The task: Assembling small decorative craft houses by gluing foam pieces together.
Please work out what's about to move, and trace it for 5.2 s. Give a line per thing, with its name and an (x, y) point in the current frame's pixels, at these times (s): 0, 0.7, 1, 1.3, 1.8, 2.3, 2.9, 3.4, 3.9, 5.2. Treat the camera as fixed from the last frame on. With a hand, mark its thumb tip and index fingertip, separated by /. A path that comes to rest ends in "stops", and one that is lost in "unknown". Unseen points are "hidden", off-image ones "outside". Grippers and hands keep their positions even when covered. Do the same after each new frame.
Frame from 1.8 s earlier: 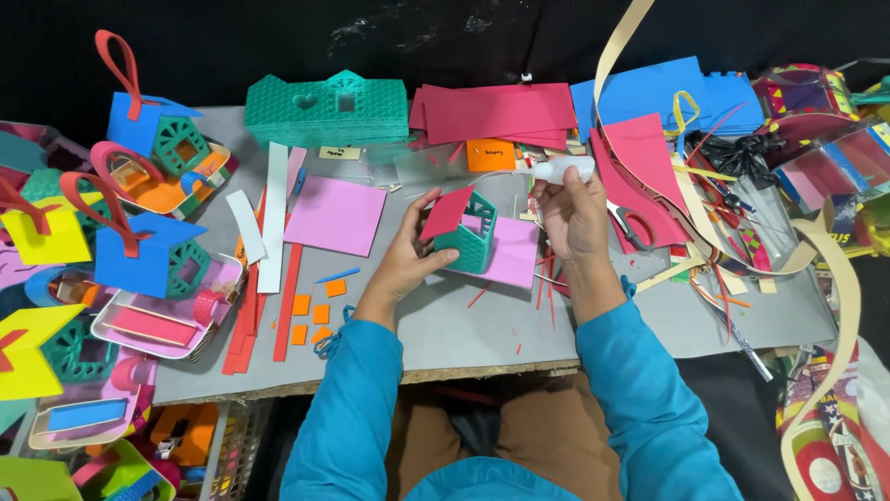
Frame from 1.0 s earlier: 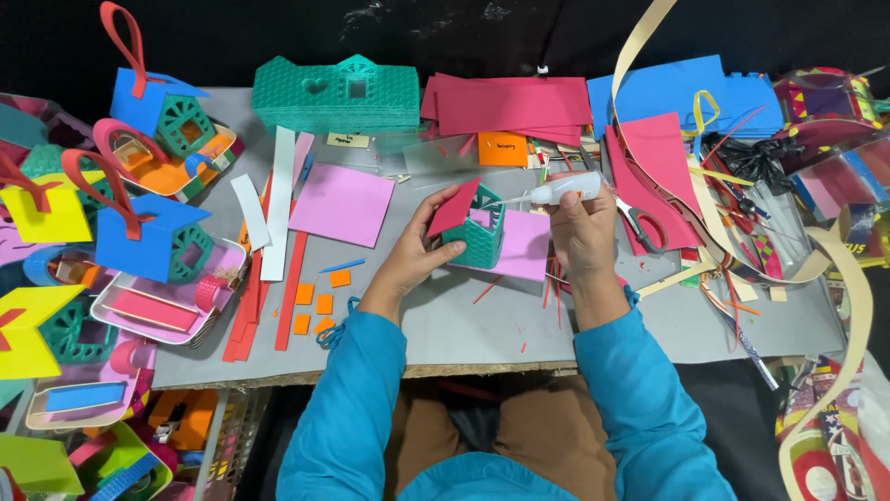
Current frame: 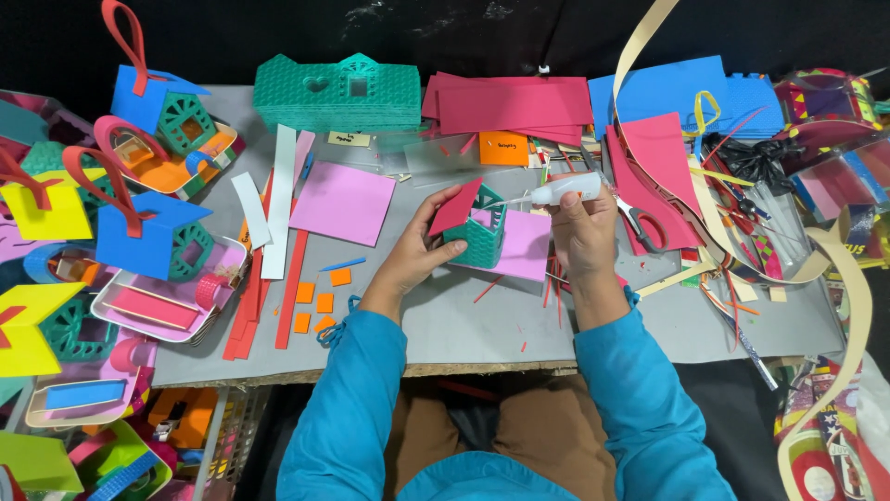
small white glue bottle: (570, 188) (572, 185) (576, 181) (574, 181) (575, 176) (579, 172) (582, 169) (585, 169) stops
right hand: (571, 188)/(560, 175) (569, 186)/(564, 172) (572, 183)/(569, 170) (571, 180)/(568, 168) (574, 175)/(574, 165) (577, 171)/(577, 161) (580, 165)/(579, 160) (583, 167)/(584, 161) (579, 169)/(581, 163) (590, 168)/(588, 163)

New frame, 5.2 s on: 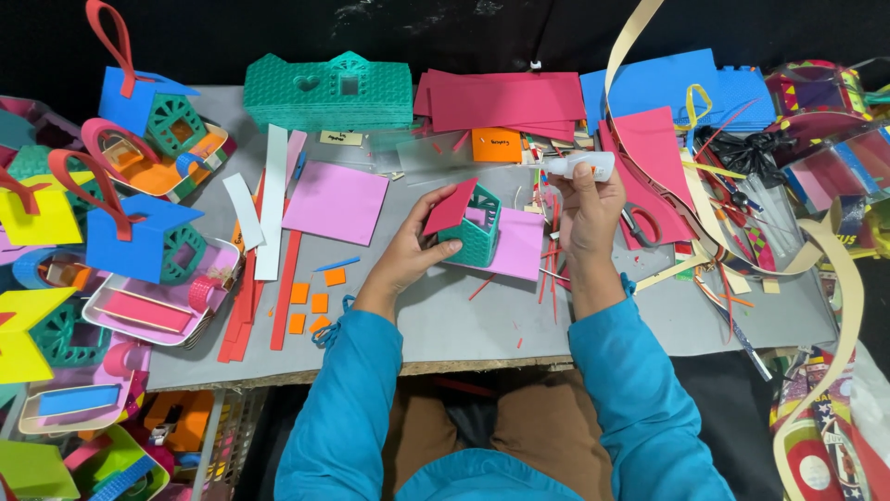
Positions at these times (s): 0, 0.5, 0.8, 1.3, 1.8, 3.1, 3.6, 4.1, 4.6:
small white glue bottle: (584, 166) (577, 169) (577, 168) (581, 169) (579, 171) (595, 174) (600, 175) (598, 177) (590, 181)
right hand: (584, 164)/(582, 159) (573, 166)/(577, 158) (573, 167)/(577, 158) (577, 166)/(580, 159) (576, 169)/(578, 162) (593, 169)/(595, 162) (599, 170)/(602, 165) (595, 172)/(597, 167) (588, 180)/(591, 172)

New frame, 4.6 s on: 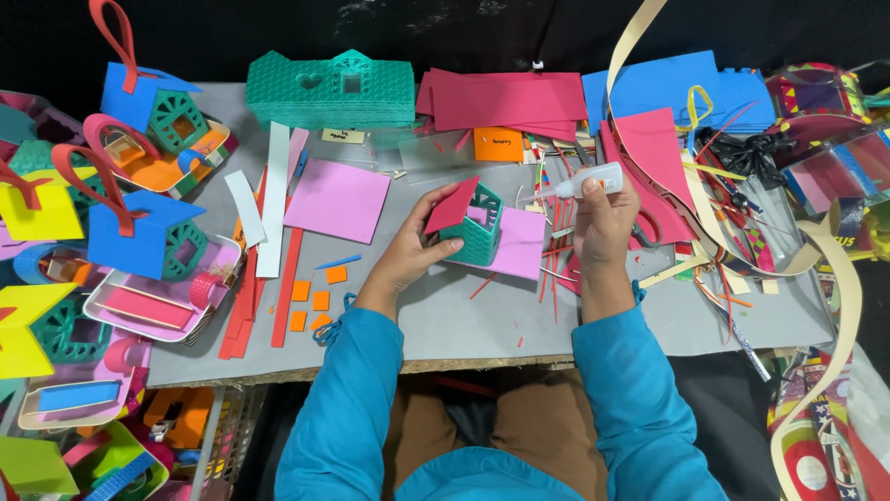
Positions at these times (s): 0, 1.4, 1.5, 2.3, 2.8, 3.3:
small white glue bottle: (592, 181) (586, 186) (585, 186) (575, 183) stops
right hand: (591, 180)/(594, 171) (582, 186)/(577, 177) (584, 187)/(580, 177) (572, 183)/(571, 172) (565, 185)/(565, 173) (573, 188)/(572, 177)

